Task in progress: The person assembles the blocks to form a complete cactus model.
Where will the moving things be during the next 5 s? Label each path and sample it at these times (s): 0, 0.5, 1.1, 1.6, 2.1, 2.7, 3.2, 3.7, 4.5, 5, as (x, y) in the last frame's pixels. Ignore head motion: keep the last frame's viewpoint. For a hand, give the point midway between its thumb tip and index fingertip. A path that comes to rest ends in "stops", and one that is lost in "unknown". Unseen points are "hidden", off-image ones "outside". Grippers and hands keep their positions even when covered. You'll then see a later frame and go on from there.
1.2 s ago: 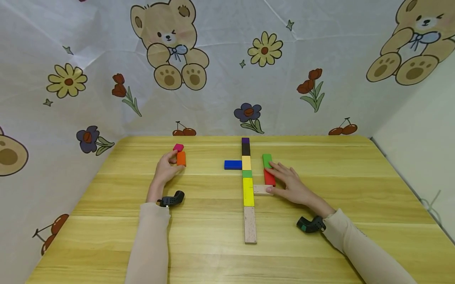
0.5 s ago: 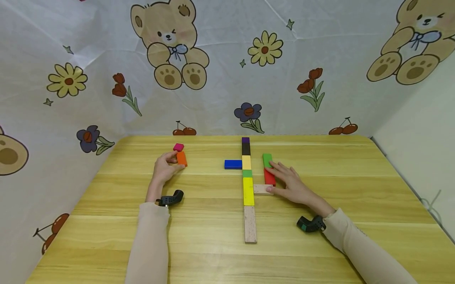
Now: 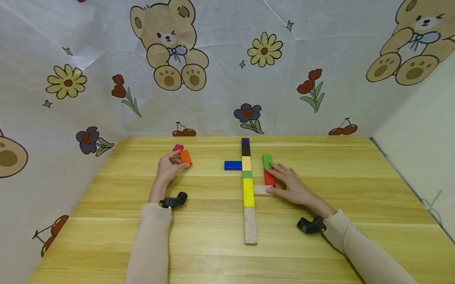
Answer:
orange rectangular block: (186, 158) (211, 148) (221, 153) (223, 154) stops
left hand: (187, 157) (211, 149) (222, 152) (223, 154) (224, 155) (224, 155) (202, 143) (179, 146) stops

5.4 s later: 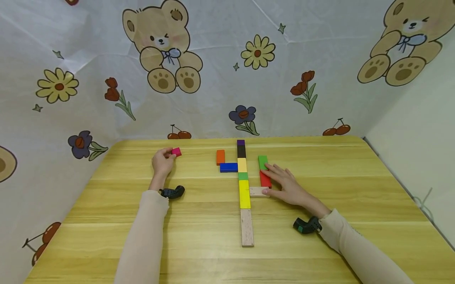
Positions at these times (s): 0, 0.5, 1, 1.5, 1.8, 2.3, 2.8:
small pink square block: (176, 151) (188, 147) (210, 143) (215, 147) (217, 147) (218, 147) (221, 147)
left hand: (175, 151) (187, 147) (210, 142) (215, 146) (216, 147) stops

